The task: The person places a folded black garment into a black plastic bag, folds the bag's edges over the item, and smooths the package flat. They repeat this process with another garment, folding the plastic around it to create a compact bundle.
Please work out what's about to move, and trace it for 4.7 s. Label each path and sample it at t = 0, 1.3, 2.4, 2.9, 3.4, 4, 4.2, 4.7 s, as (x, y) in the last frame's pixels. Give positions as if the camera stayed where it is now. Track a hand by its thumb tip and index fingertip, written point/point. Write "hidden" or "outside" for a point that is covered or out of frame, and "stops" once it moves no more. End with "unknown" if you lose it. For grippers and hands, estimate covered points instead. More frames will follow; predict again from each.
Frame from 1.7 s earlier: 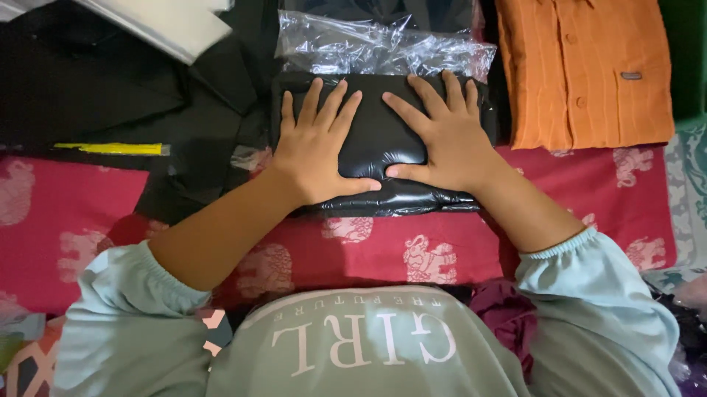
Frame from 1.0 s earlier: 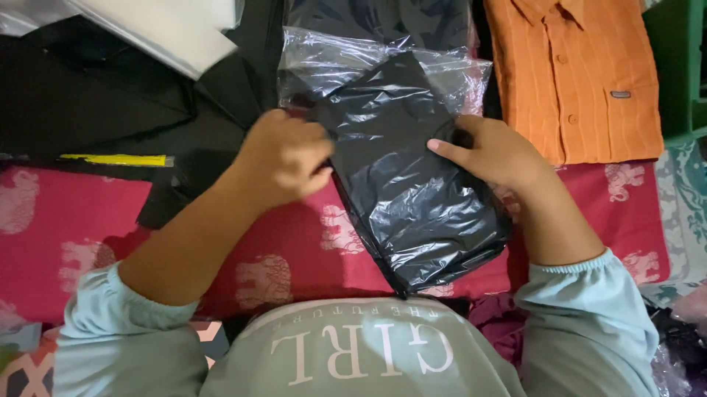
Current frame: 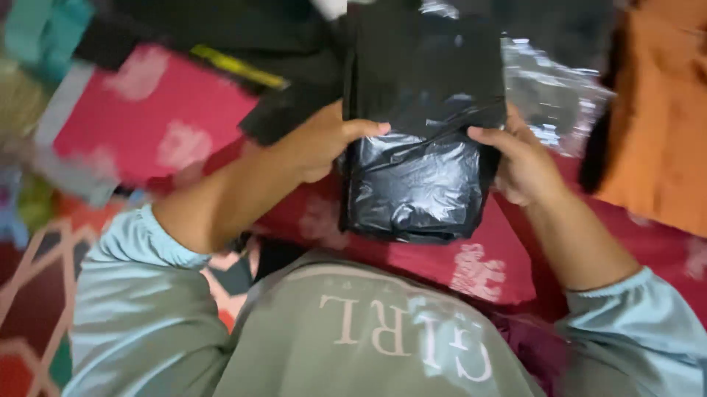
black plastic-wrapped package: (421, 127) (149, 293) hidden hidden hidden hidden hidden hidden
large black plastic bag: (298, 94) (298, 94) (406, 64) (385, 66) (386, 51) (372, 42) (376, 44) (386, 55)
left hand: (382, 135)/(381, 108) (136, 296)/(129, 309) (438, 47)/(445, 35) (434, 35)/(421, 20) outside outside outside (423, 46)/outside
right hand: (465, 129)/(474, 99) (125, 297)/(88, 246) (451, 121)/(449, 89) (439, 121)/(432, 95) (456, 101)/(458, 80) (433, 38)/outside (437, 12)/(440, 8) (438, 4)/outside

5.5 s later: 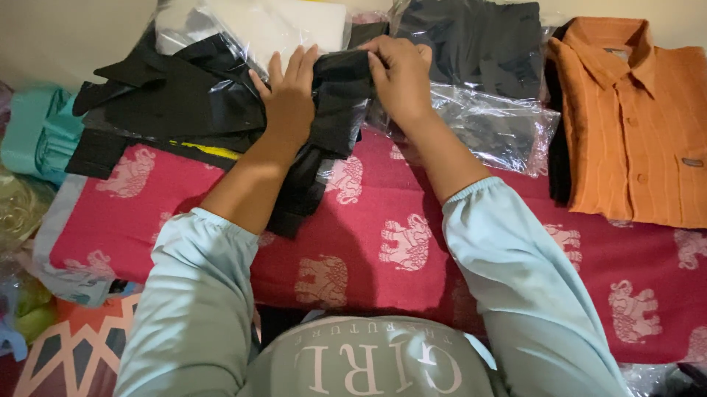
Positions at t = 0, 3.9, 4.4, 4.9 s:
large black plastic bag: (335, 110) (420, 112) (434, 93) (428, 89)
crumpled black plastic piece: (177, 94) (177, 94) (177, 94) (217, 91)
left hand: (311, 83)/(313, 49) (359, 145)/(364, 129) (345, 115)/(351, 106) (301, 58)/(302, 48)

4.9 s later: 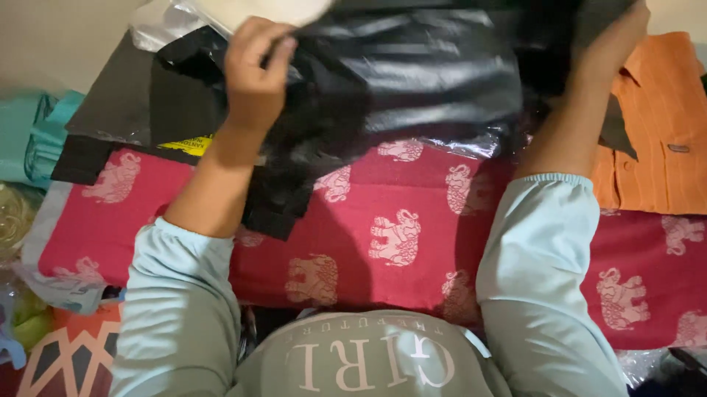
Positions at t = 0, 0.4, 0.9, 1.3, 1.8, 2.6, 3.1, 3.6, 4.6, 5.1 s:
large black plastic bag: (425, 72) (460, 36) (498, 34) (475, 30) stops
crumpled black plastic piece: (210, 77) (218, 47) (217, 57) (202, 39) (194, 39) (179, 24) (219, 39) (206, 35) (218, 35) (220, 49)
white pack in clear plastic: (249, 11) (249, 11) (249, 11) (284, 20) (270, 31) (275, 37) (302, 1) outside outside outside
left hand: (292, 44)/(293, 33) (157, 24)/(147, 7) (161, 20)/outside (132, 39)/(113, 20) (130, 44)/(112, 25) (118, 36)/(89, 10) (232, 52)/(241, 11) (283, 84)/(258, 17) (287, 85)/(266, 28) (294, 90)/(277, 38)
right hand: outside/(618, 1) (651, 11)/(654, 4) outside (310, 53)/(303, 46) (285, 33)/(294, 26) (303, 16)/(322, 4) (315, 6)/outside (316, 13)/outside outside outside

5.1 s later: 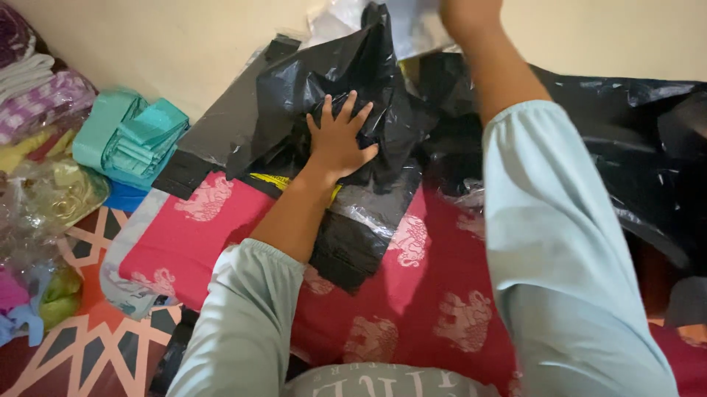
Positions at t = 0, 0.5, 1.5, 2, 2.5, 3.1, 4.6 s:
large black plastic bag: (608, 149) (608, 149) (665, 174) (654, 192) (602, 262) (555, 273) (551, 247)
crumpled black plastic piece: (326, 110) (329, 104) (353, 157) (374, 166) stops
white pack in clear plastic: (398, 24) (440, 5) (398, 113) stops
left hand: (375, 149)/(370, 106) (372, 147)/(371, 109) (381, 124)/(382, 118) (440, 187)/(460, 165) (459, 374)/(459, 341) (449, 199)/(453, 169) (399, 162)/(403, 153)
right hand: (417, 36)/(419, 26) (418, 51)/(422, 45) (492, 202)/(497, 141) (600, 219)/(587, 203) (583, 264)/(596, 219) (535, 255)/(540, 220) (630, 228)/(662, 195)

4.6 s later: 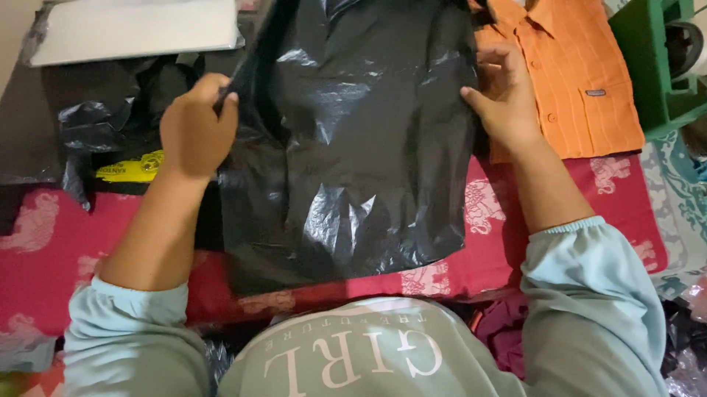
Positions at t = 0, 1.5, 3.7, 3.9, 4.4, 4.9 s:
large black plastic bag: (353, 143) (298, 135) (302, 158) (323, 190) (323, 162) (312, 179)
black garment in clear sleeve: (323, 33) (323, 33) (483, 65) (355, 90) (341, 125) (349, 125)
left hand: (229, 100)/(229, 88) (355, 197)/(339, 132) (381, 235)/(390, 182) (388, 228)/(391, 189) (358, 268)/(372, 221) (303, 207)/(316, 199)
right hand: (469, 93)/(483, 52) (379, 239)/(348, 169) (607, 10)/outside (452, 58)/(452, 49) (402, 121)/(404, 118) (404, 121)/(407, 112)

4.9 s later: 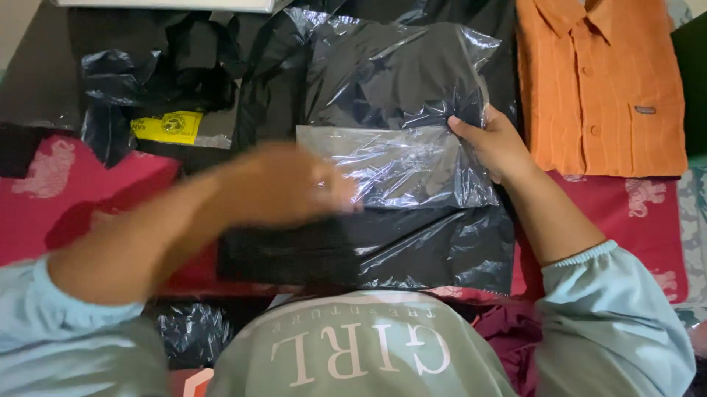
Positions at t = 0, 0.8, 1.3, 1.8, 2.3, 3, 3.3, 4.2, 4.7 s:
large black plastic bag: (365, 171) (365, 171) (365, 171) (365, 171) (365, 171) (365, 171) (379, 182) (397, 202) (383, 131)
black garment in clear sleeve: (395, 116) (399, 121) (394, 143) (392, 145) (392, 147) (388, 152) (391, 151) (403, 143) (401, 79)
left hand: (340, 197)/(350, 189) (288, 45)/(314, 15) (302, 75)/(297, 31) (349, 116)/(363, 78) (343, 129)/(357, 92) (361, 277)/(356, 252) (349, 273)/(354, 258) (351, 181)/(363, 191) (334, 67)/(346, 75)
right hand: (449, 119)/(453, 110) (477, 121)/(481, 78) (461, 169)/(458, 104) (407, 241)/(391, 187) (412, 239)/(390, 210) (425, 251)/(403, 250) (410, 258)/(404, 248) (497, 210)/(473, 224) (455, 118)/(426, 117)

